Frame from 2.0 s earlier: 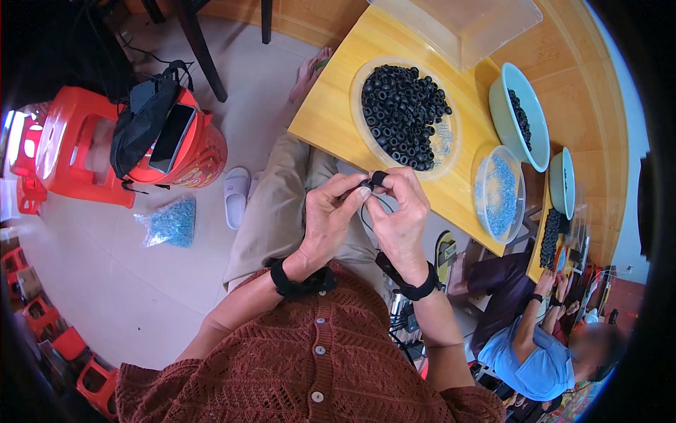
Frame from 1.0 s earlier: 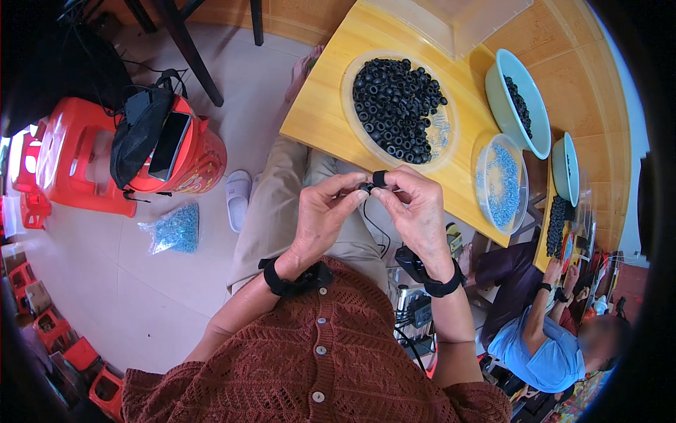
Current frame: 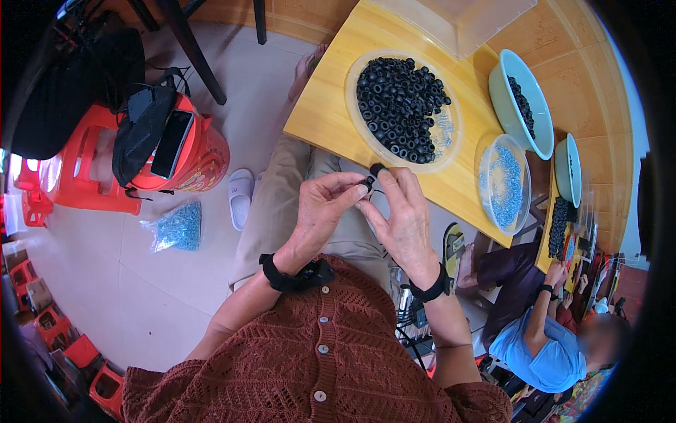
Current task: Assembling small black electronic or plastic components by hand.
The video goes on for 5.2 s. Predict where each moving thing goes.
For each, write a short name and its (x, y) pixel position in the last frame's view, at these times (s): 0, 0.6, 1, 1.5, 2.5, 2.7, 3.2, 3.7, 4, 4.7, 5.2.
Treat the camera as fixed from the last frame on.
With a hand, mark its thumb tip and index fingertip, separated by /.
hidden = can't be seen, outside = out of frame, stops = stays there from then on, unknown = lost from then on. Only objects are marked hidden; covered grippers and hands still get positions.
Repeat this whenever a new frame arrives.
black toy wheel assembly: (367, 183) (365, 190) (371, 190) (378, 189) (371, 184) (366, 184) (355, 181) (361, 179) (364, 184) (374, 179) (435, 171)
left hand: (362, 190)/(365, 180) (364, 195)/(368, 200) (358, 195)/(362, 208) (371, 196)/(374, 200) (366, 190)/(374, 185) (364, 191)/(371, 186) (353, 188)/(361, 183) (361, 185)/(367, 180) (362, 190)/(367, 189) (357, 171)/(371, 171) (341, 171)/(353, 172)
right hand: (370, 201)/(382, 171) (373, 204)/(377, 184) (362, 205)/(367, 188) (375, 202)/(383, 182) (373, 198)/(379, 176) (371, 199)/(374, 177) (361, 196)/(367, 172) (365, 192)/(373, 172) (364, 196)/(371, 176) (376, 187)/(384, 167) (429, 176)/(441, 170)

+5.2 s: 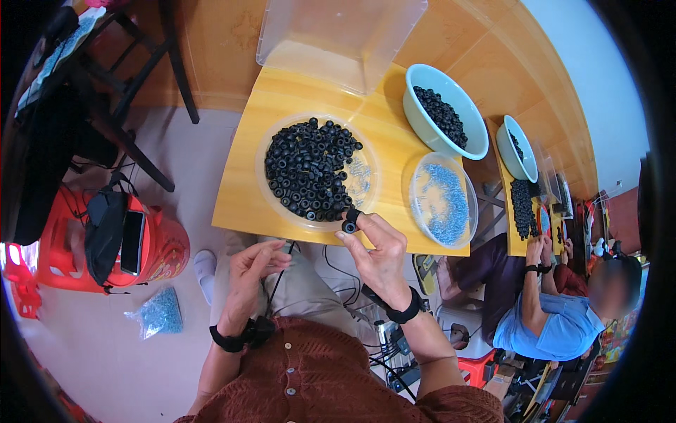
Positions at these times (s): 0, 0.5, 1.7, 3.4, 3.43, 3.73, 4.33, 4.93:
black toy wheel assembly: (349, 226) (452, 124) hidden hidden hidden hidden hidden hidden
small black plastic wheel: hidden hidden (351, 174) (280, 260) (280, 260) (276, 258) (299, 235) (307, 232)
thin metal axle pin: hidden hidden hidden hidden hidden (348, 177) (327, 208) (317, 231)
left hand: (268, 248)/(281, 244) (262, 258)/(273, 253) (267, 268)/(277, 262) (274, 262)/(280, 256) (274, 262)/(280, 256) (270, 262)/(276, 255) (290, 237)/(302, 228) (293, 231)/(310, 223)
right hand: (344, 233)/(354, 224) (450, 135)/(454, 121) (352, 183)/(351, 173) (355, 181)/(355, 176) (353, 180)/(354, 175) (354, 173)/(349, 168) (333, 203)/(327, 206) (314, 240)/(316, 224)

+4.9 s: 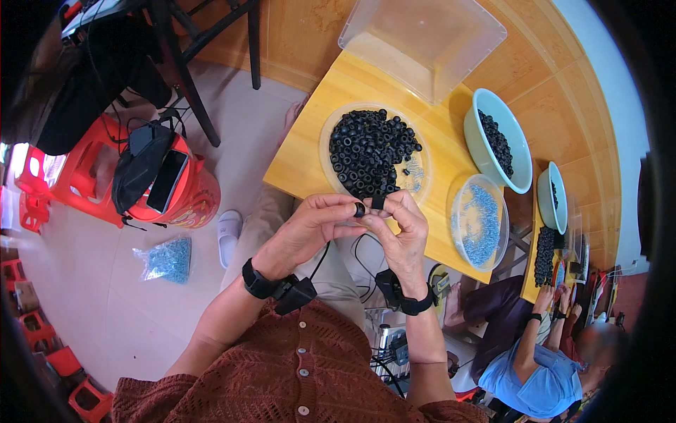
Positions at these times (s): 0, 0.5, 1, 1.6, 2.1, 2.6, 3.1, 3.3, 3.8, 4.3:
small black plastic wheel: (359, 209) (353, 209) (330, 219) (348, 231) (351, 237) (340, 235) (331, 238) (330, 236) (328, 237) (325, 233)
thin metal axle pin: (369, 211) (373, 216) (375, 214) (358, 231) (358, 238) hidden hidden hidden hidden hidden
left hand: (347, 204)/(364, 202) (342, 207)/(359, 204) (320, 217)/(334, 216) (345, 239)/(352, 229) (349, 245)/(357, 234) (335, 239)/(344, 233) (325, 244)/(335, 234) (324, 240)/(333, 230) (321, 239)/(330, 231) (318, 237)/(328, 229)
right hand: (363, 219)/(370, 204) (372, 221)/(382, 211) (380, 218)/(386, 213) (364, 236)/(363, 227) (362, 241)/(362, 230) (411, 193)/(414, 186) (413, 174)/(413, 168) (414, 170)/(409, 167) (416, 184)/(407, 177) (404, 186)/(398, 174)

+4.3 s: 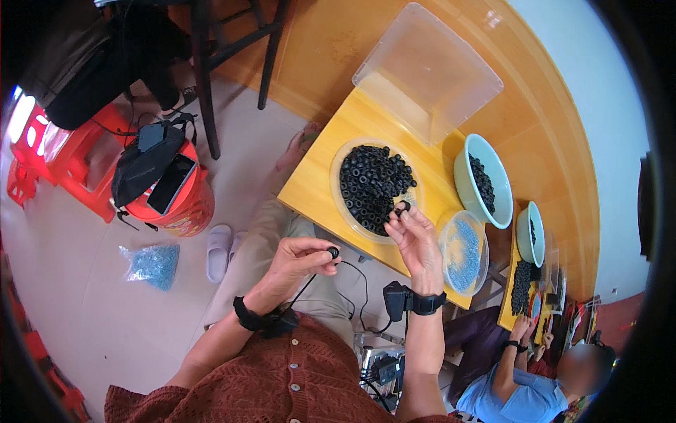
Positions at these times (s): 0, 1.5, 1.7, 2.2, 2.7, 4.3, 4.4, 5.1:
small black plastic wheel: (398, 211) (345, 258) (343, 256) (336, 250) (341, 247) hidden hidden hidden
left hand: (327, 255)/(335, 248) (338, 262)/(346, 254) (338, 262)/(345, 251) (331, 254)/(333, 248) stops
right hand: (404, 216)/(400, 205) (355, 261)/(353, 254) (353, 256)/(350, 247) (340, 259)/(337, 242) (337, 259)/(348, 241) (410, 199)/(411, 189) (409, 198)/(409, 187) (406, 203)/(407, 196)

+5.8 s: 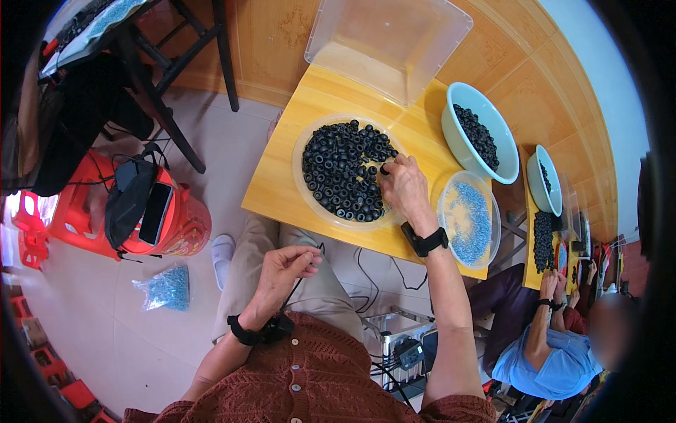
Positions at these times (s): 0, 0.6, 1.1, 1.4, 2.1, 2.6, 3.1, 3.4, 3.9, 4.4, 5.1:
thin metal axle pin: hidden hidden hidden (395, 204) (404, 209) (343, 229) (327, 244) (324, 245) hidden hidden hidden
small black plastic wheel: hidden hidden hidden hidden (374, 152) (310, 226) (319, 246) (318, 243) (309, 239) (300, 238) (311, 239)
small black plastic wheel: hidden hidden hidden hidden hidden hidden hidden hidden hidden (391, 152) (370, 197)
left hand: (309, 254)/(317, 251) (363, 172)/(367, 160) (384, 162)/(382, 151) (376, 158)/(380, 153) (370, 153)/(373, 149) (305, 228)/(312, 217) (315, 252)/(319, 238) (314, 250)/(316, 237) (305, 245)/(306, 231) (296, 244)/(297, 231) (306, 243)/(309, 231)
right hand: (387, 182)/(387, 174) (406, 195)/(411, 189) (404, 207)/(408, 200) (397, 208)/(397, 203) (405, 213)/(405, 207) (348, 235)/(345, 228) (331, 250)/(331, 240) (330, 251)/(330, 243) (399, 163)/(403, 157) (396, 158)/(400, 152) (377, 201)/(372, 192)

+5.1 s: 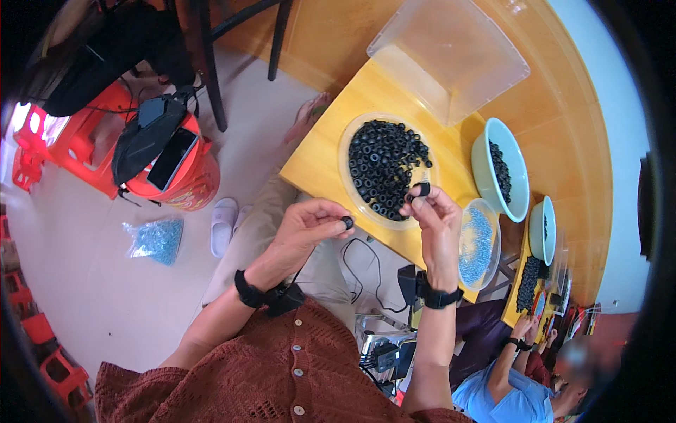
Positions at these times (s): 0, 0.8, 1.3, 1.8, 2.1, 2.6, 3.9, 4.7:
small black plastic wheel: (410, 198) (364, 233) (358, 231) (353, 219) (351, 217) (347, 213) hidden hidden
left hand: (341, 225)/(346, 214) (349, 236)/(353, 224) (350, 235)/(353, 224) (345, 222)/(347, 215) (345, 218)/(347, 213) (341, 219)/(341, 210) (342, 231)/(343, 223) (337, 233)/(341, 230)
right hand: (415, 203)/(412, 193) (372, 235)/(372, 224) (369, 232)/(366, 223) (354, 230)/(357, 213) (353, 224)/(356, 208) (348, 226)/(357, 205) (494, 181)/(505, 180) (411, 160)/(415, 154)

